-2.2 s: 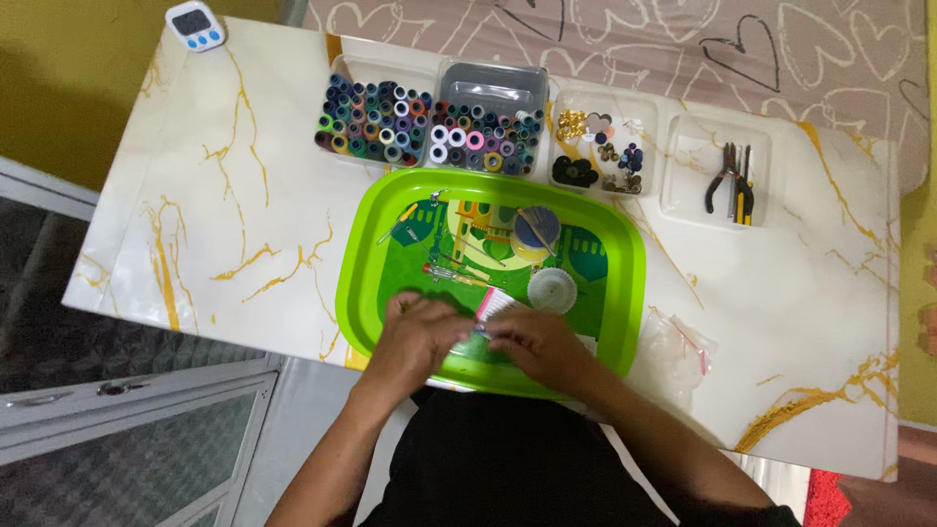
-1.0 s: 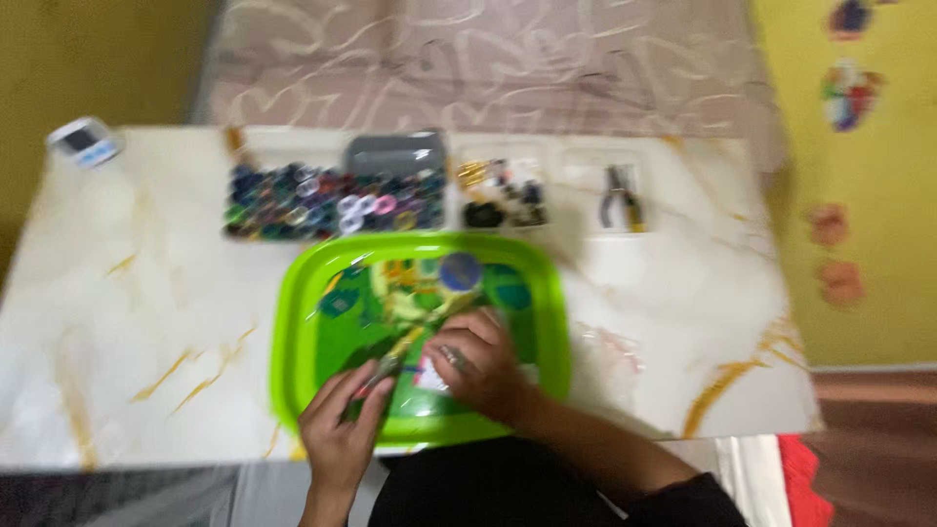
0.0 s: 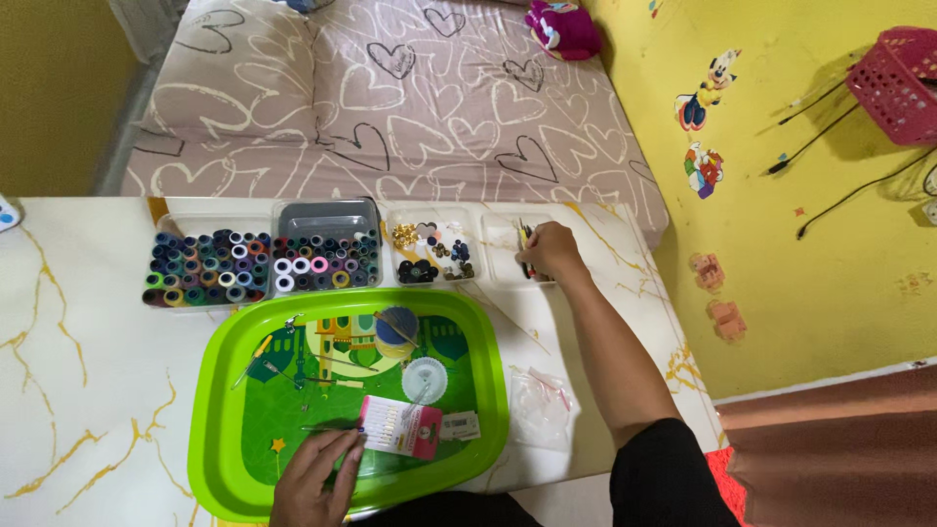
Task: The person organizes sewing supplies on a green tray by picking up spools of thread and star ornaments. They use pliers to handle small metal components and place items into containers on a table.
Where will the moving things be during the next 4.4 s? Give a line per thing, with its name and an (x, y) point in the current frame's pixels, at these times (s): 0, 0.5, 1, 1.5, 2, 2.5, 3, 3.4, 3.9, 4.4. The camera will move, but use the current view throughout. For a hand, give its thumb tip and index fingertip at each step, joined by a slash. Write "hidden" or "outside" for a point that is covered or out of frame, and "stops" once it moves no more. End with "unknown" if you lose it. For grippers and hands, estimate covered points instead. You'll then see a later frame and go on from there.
yellow seam ripper with red end: (524, 239) (549, 241) (556, 258) stops
orange-yellow seam ripper: (258, 353) (258, 353) (258, 353) (258, 353) (256, 351) (334, 417) stops
pale yellow seam ripper: (344, 382) (344, 382) (344, 382) (344, 382) (344, 382) (344, 382) (341, 383) (365, 363) (545, 244) (547, 241)
left hand: (358, 455)/(354, 434) (358, 461)/(355, 439) (356, 460)/(353, 437) (346, 453)/(343, 436) (238, 380)/(245, 377) (310, 438)/(320, 418) (315, 452)/(314, 427) (327, 462)/(319, 444) stops
right hand: (518, 261)/(532, 255) (550, 258)/(559, 255) (563, 266)/(562, 263) (432, 329)/(430, 319) (381, 413)/(379, 404) (389, 417)/(382, 397) (362, 396)/(359, 394) (386, 380)/(380, 367) (546, 255)/(546, 251) (547, 256)/(551, 255)

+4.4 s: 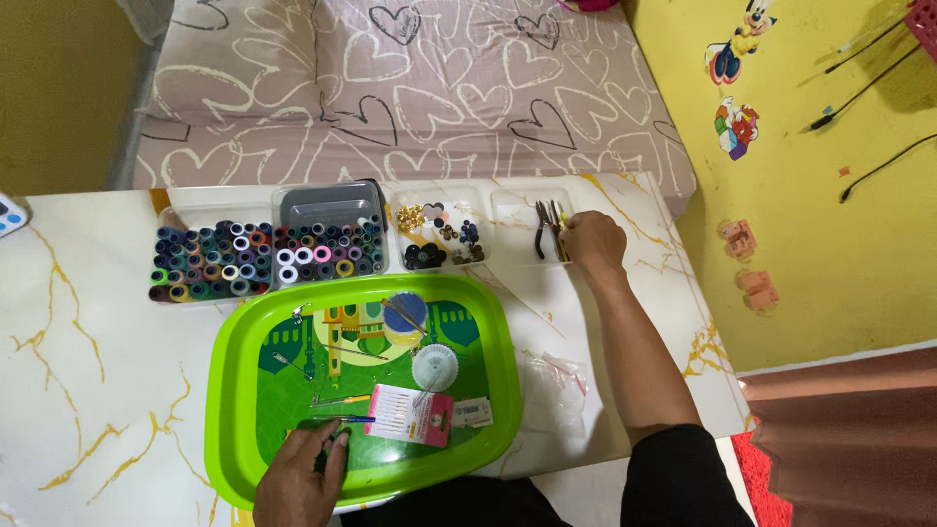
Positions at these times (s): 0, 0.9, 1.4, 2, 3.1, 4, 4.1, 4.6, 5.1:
blue seam ripper: (346, 419) (346, 419) (346, 419) (346, 419) (346, 419) (346, 419) (346, 419) (325, 421) hidden
orange-yellow seam ripper: (347, 400) (347, 400) (347, 400) (347, 400) (347, 400) (347, 400) (347, 400) (337, 412) (351, 431)
right hand: (564, 234)/(569, 233) (382, 356)/(380, 353) (370, 353)/(363, 348) (527, 229)/(524, 223) (579, 219)/(580, 219) (353, 395)/(352, 393) (351, 401)/(347, 398) (348, 417)/(347, 408) (352, 446)/(344, 437)

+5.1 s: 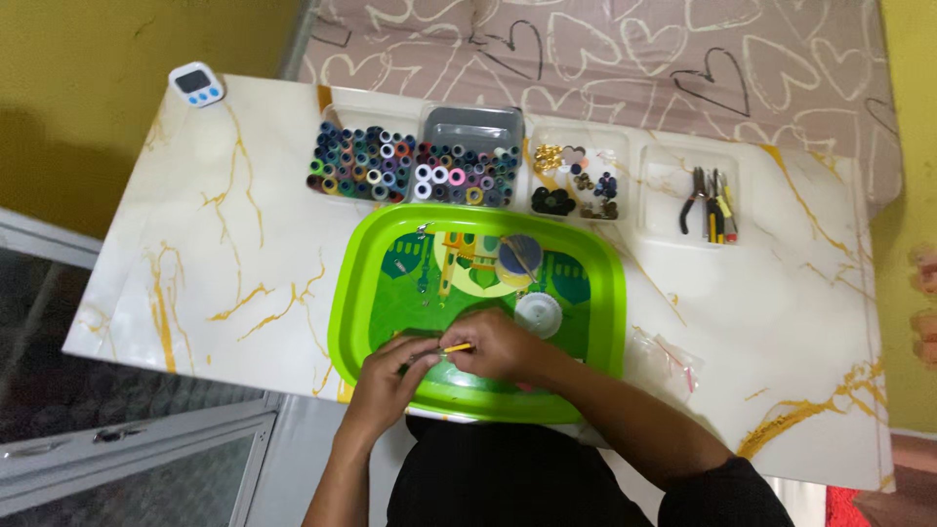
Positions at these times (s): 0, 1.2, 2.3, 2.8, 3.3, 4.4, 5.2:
blue seam ripper: hidden (557, 248) (701, 202) (696, 214) hidden (694, 219) (694, 219)
orange-yellow seam ripper: (455, 348) (558, 251) hidden (693, 217) hidden (685, 223) (685, 223)
metal tweezers: (518, 258) (518, 258) (518, 258) (518, 258) (518, 258) (488, 291) (466, 355)
left hand: (439, 358)/(440, 340) (439, 358)/(436, 335) (438, 355)/(436, 335) (431, 357)/(430, 336) (432, 360)/(429, 338) (430, 359)/(428, 341) (420, 232)/(411, 224)
right hand: (454, 361)/(448, 352) (578, 272)/(581, 258) (696, 224)/(695, 226) (714, 215)/(714, 215) (687, 237)/(690, 230) (494, 307)/(492, 303) (481, 348)/(481, 339)

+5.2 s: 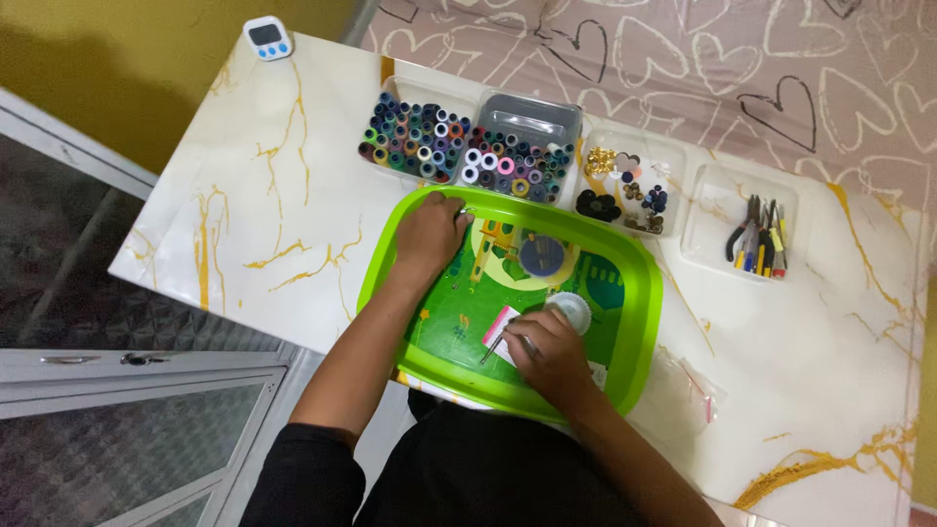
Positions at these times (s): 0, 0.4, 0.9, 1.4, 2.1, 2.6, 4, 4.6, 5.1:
pink and white needle pack: (512, 338) (512, 338) (512, 338) (512, 338) (512, 338) (520, 328) (532, 331) stops
metal tweezers: (495, 344) (497, 341) (496, 344) (502, 345) (498, 335) (497, 347) (497, 350) (498, 344) (527, 329)
small metal presser foot: (463, 211) (468, 248) (475, 307) stops
left hand: (467, 218)/(459, 209) (458, 258)/(457, 257) (443, 264)/(436, 260) (436, 274)/(432, 273) (489, 322)/(497, 327) (487, 332)/(498, 327) (498, 361)/(501, 333) (494, 354)/(495, 340) (521, 338)/(523, 336)
right hand: (509, 340)/(511, 332) (512, 337)/(517, 328) (504, 338)/(508, 335) (511, 340)/(517, 335) (517, 333)/(510, 315) (523, 320)/(522, 311) (783, 228)/(780, 227) (795, 196)/(797, 199) (569, 330)/(564, 307)

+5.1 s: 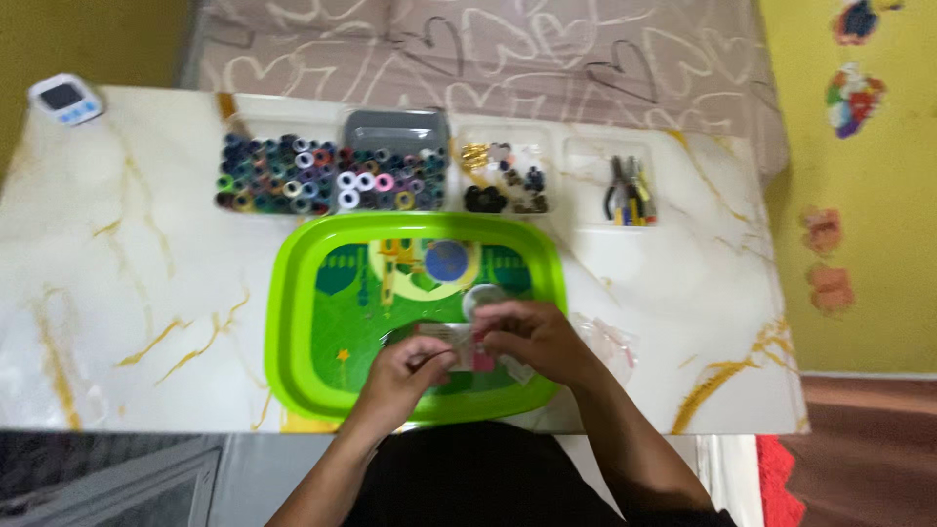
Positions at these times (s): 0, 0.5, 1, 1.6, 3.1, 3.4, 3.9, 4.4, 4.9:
metal tweezers: (451, 351) (460, 344) (463, 368) (656, 183) stops
small metal presser foot: (388, 338) (388, 338) (388, 338) (388, 338) (388, 338) (388, 338) (388, 338) (392, 360) hidden
left hand: (448, 361)/(450, 358) (441, 366)/(448, 353) (445, 381)/(442, 350) (443, 382)/(440, 354) (385, 359)/(375, 339) (375, 341)/(368, 328) (377, 321)/(371, 318) (373, 323)/(364, 321) (371, 328)/(364, 325)
right hand: (489, 342)/(479, 320) (486, 331)/(482, 322) (483, 370)/(485, 366) (665, 199)/(665, 199) (470, 310)/(466, 307) (471, 314)/(470, 313) (429, 348)/(421, 344) (403, 357)/(395, 357) (593, 219)/(587, 220)

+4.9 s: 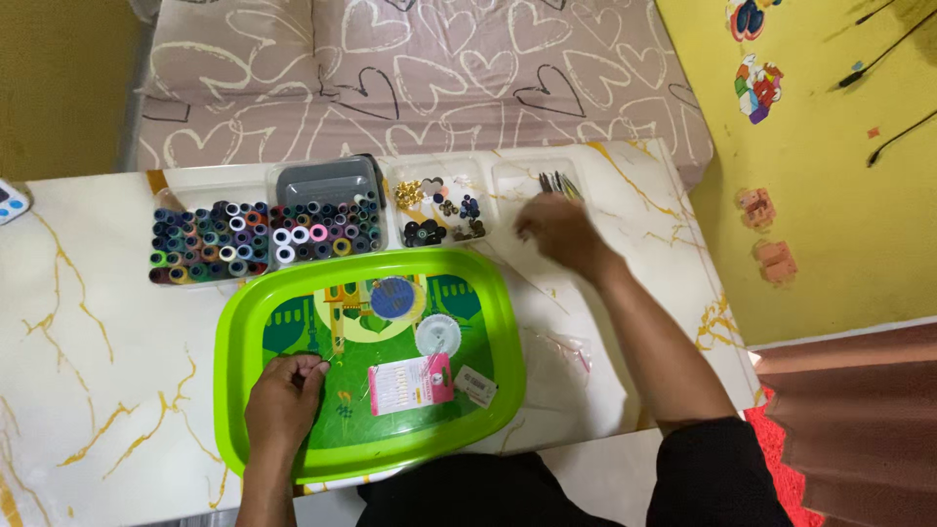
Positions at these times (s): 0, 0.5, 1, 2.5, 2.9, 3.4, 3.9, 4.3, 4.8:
green-headed pin: hidden hidden hidden (444, 322) (445, 328) (431, 349) (416, 369) (391, 367) (390, 370)
left hand: (323, 368)/(317, 365) (319, 370)/(313, 368) (321, 363)/(314, 362) (324, 375)/(320, 375) (328, 376)/(322, 370) (430, 379)/(423, 376) (383, 376)/(382, 361) (355, 369)/(366, 358) (362, 374)/(370, 363)
right hand: (527, 229)/(522, 230) (571, 216)/(555, 222) (552, 222)/(541, 219) (456, 332)/(450, 321) (451, 336)/(440, 324) (452, 351)/(443, 331) (433, 383)/(427, 372) (422, 378)/(414, 367) (419, 379)/(413, 366)

